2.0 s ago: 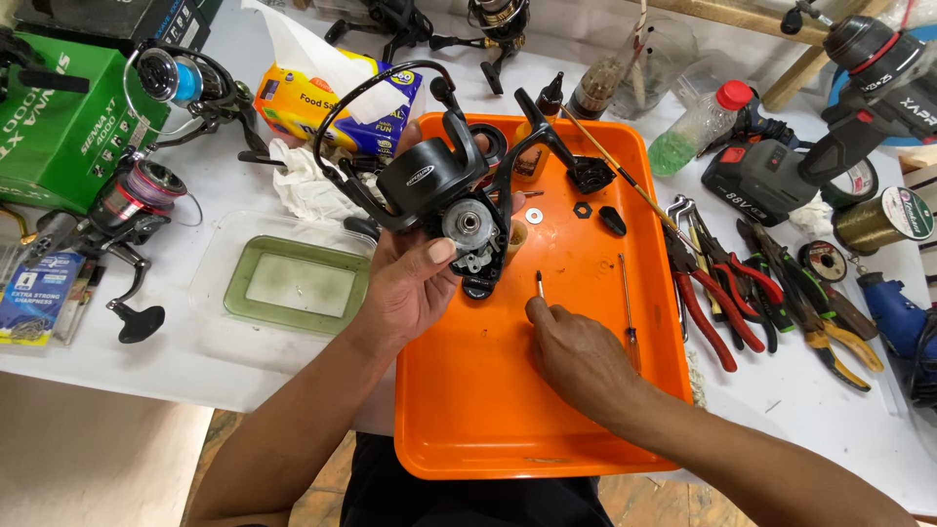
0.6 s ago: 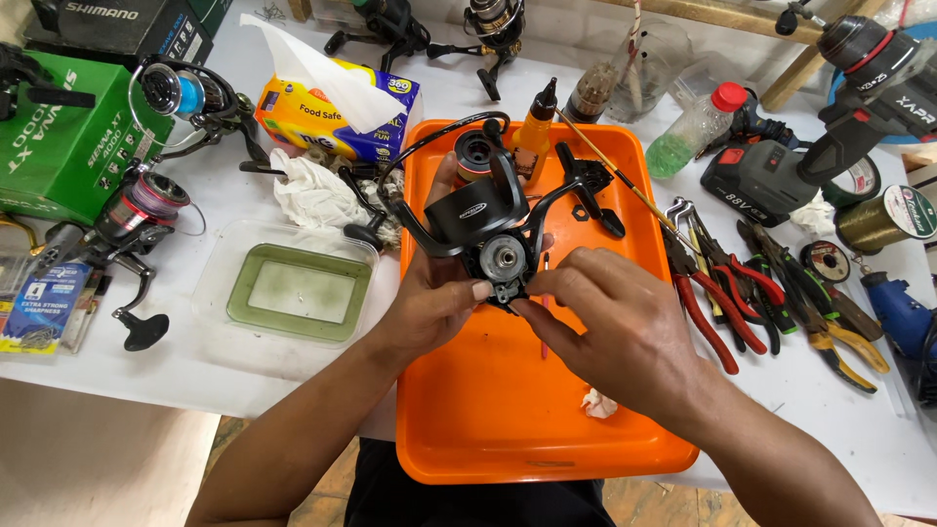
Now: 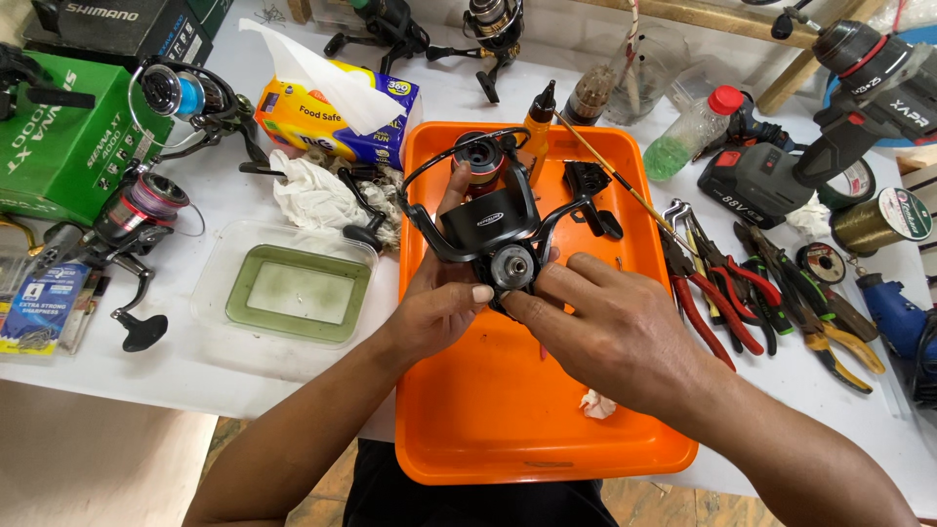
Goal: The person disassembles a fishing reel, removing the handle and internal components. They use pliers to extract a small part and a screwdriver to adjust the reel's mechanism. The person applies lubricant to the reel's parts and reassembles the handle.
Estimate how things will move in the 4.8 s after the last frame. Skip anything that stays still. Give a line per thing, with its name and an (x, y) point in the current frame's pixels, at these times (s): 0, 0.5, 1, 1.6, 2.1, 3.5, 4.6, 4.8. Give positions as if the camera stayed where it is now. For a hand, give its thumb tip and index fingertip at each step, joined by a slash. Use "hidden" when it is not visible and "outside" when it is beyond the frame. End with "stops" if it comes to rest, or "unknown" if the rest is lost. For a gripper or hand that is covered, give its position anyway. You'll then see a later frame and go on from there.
left hand: (491, 300)/(469, 172) (482, 302)/(479, 184) (497, 302)/(477, 179) (503, 300)/(464, 176) (505, 300)/(471, 177) (489, 289)/(461, 182) (486, 292)/(485, 179) (491, 287)/(512, 196)
right hand: (546, 291)/(510, 300) (529, 301)/(510, 311) (528, 319)/(537, 311) (513, 310)/(526, 307) (510, 310)/(530, 303) (509, 287)/(517, 287) (591, 248)/(641, 197) (589, 239)/(575, 213)

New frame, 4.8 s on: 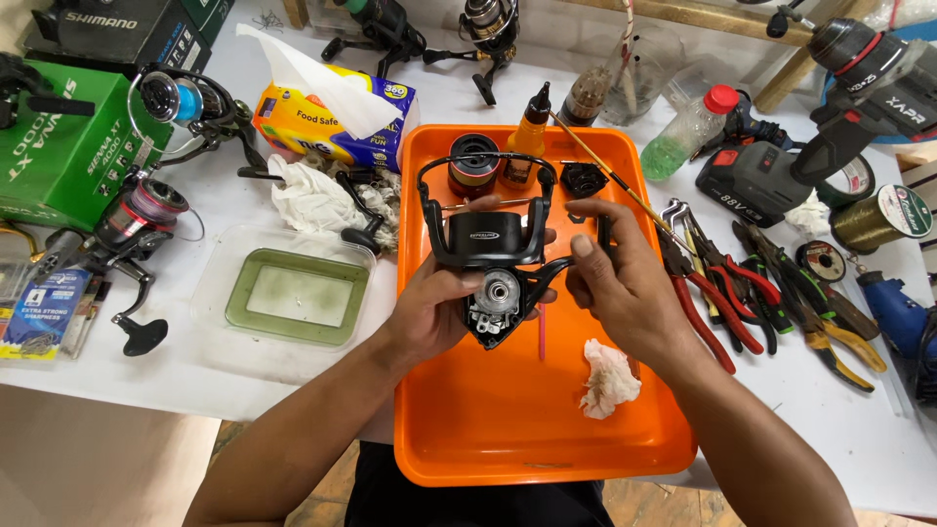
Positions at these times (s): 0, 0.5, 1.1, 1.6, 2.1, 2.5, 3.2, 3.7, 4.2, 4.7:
black spinning reel with open gearbox: (490, 259) (496, 247) (482, 233) (485, 235) (490, 240) (488, 239) (488, 236) (484, 229) stops
small crumpled white tissue: (608, 378) (608, 378) (606, 381) (570, 362) stops
red and black needle-nose pliers: (722, 266) (722, 266) (722, 266) (722, 266) (724, 268) (837, 246) (597, 308) (554, 294) (550, 293) (547, 284)
left hand: (484, 290)/(505, 198) (492, 262)/(502, 213) (457, 234)/(484, 202) (457, 234)/(486, 200) (456, 239)/(503, 213) (456, 238)/(499, 215) (458, 244)/(473, 196) (455, 247)/(461, 195) (455, 247)/(459, 198) (451, 247)/(454, 192)
right hand: (583, 241)/(569, 215) (616, 223)/(593, 203) (621, 412)/(605, 375) (638, 334)/(631, 296) (760, 291)/(768, 291) (828, 256)/(828, 257) (633, 329)/(629, 311) (602, 282)/(614, 300) (606, 274)/(607, 305) (591, 269)/(603, 288)

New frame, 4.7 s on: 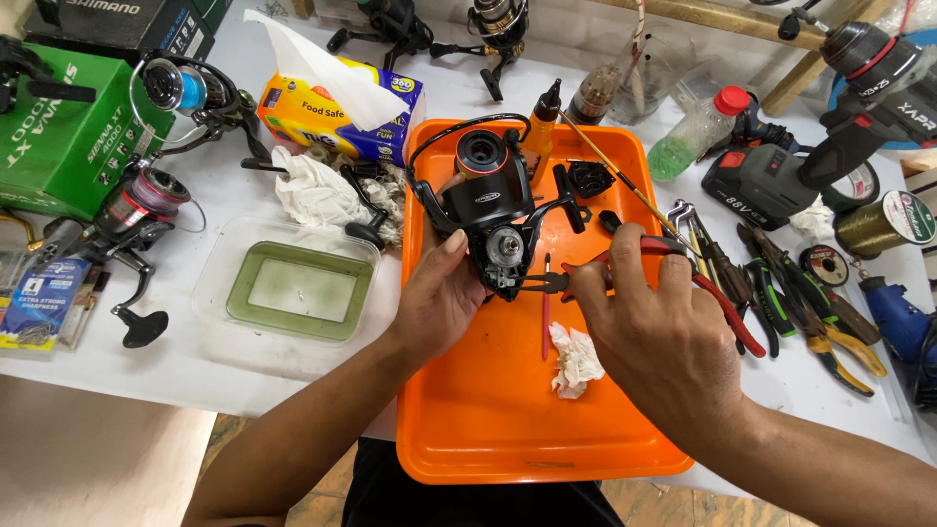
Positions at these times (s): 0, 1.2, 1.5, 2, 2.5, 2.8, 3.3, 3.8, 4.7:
red and black needle-nose pliers: (571, 283) (563, 277) (560, 278) (557, 277) (552, 275) (551, 273) (558, 276) stops
left hand: (462, 242)/(465, 187) (461, 236)/(477, 201) (468, 238)/(479, 201) (495, 289)/(473, 194) (490, 282)/(472, 201) (495, 285)/(469, 193) stops
right hand: (606, 267)/(618, 287) (609, 253)/(613, 280) (614, 257)/(616, 278) (611, 256)/(611, 269) (588, 248)/(598, 253) (568, 244)/(594, 251) (598, 249)/(612, 259) (594, 253)/(620, 270) (588, 254)/(617, 267)

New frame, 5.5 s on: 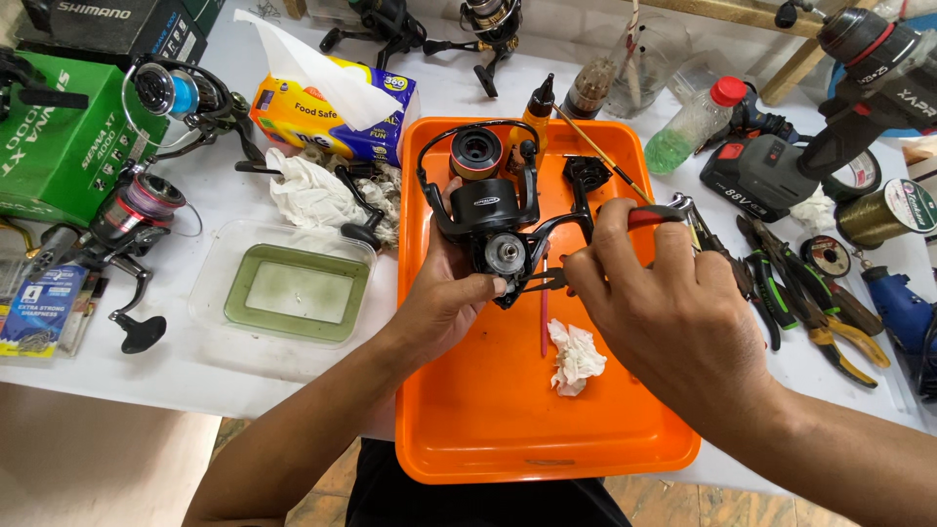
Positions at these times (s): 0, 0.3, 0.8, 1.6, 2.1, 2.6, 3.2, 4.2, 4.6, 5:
red and black needle-nose pliers: (564, 278) (558, 279) (549, 276) (547, 274) (561, 276) (554, 275) (572, 283) (556, 348) (568, 348) (568, 348)
left hand: (503, 291)/(468, 191) (502, 290)/(470, 194) (498, 285)/(472, 199) (497, 286)/(471, 199) (502, 283)/(476, 204) (505, 286)/(483, 208) (499, 291)/(485, 203) (509, 294)/(486, 192) (506, 295)/(473, 191) (515, 308)/(499, 216)
right hand: (600, 247)/(623, 268) (597, 252)/(610, 262) (578, 251)/(602, 256) (594, 238)/(599, 245) (607, 243)/(616, 265) (606, 242)/(607, 244) (574, 255)/(619, 267) (559, 353)/(586, 331) (515, 279)/(545, 261) (590, 205)/(582, 199)

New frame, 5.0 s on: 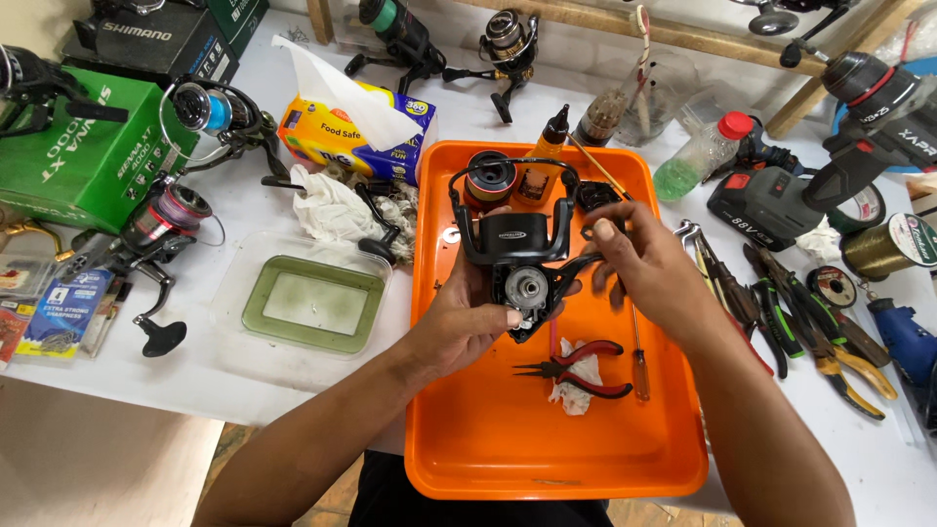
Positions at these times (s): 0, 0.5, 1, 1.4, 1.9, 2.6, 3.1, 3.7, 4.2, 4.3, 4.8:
black spinning reel with open gearbox: (517, 256) (526, 264) (534, 274) (532, 280) (534, 280) (530, 282) (533, 271) (536, 269) (504, 247) (508, 248) (523, 261)
left hand: (527, 326)/(514, 237) (474, 253)/(524, 246) (460, 248)/(514, 243) (460, 253)/(518, 233) (473, 266)/(516, 230) (493, 263)/(513, 227) (530, 292)/(518, 236) (530, 289)/(515, 237) (502, 273)/(485, 219) (504, 273)/(488, 219) (519, 285)/(503, 229)
right hand: (601, 229)/(593, 223) (628, 232)/(607, 257) (639, 236)/(615, 260) (639, 242)/(614, 265) (636, 240)/(613, 265) (631, 242)/(611, 260) (552, 333)/(576, 322) (552, 337)/(579, 347) (574, 357)/(589, 333) (574, 341)/(590, 324) (554, 330)/(548, 326)

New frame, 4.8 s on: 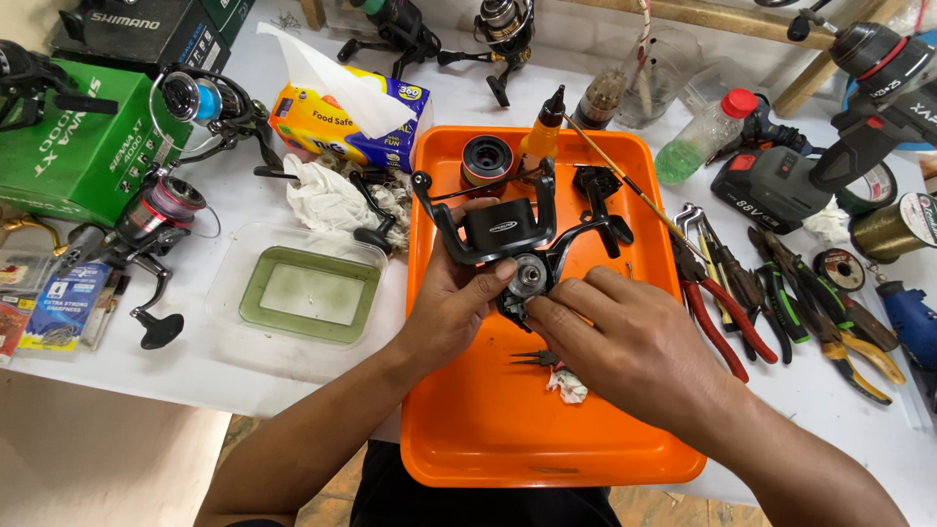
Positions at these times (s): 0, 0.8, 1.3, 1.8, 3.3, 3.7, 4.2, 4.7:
right hand: (544, 318)/(539, 314) (539, 328)/(532, 313) (536, 321)/(540, 315) (535, 324)/(530, 317) (533, 321)/(534, 313) (546, 312)/(541, 297) (555, 306)/(547, 289) (548, 313)/(556, 311)

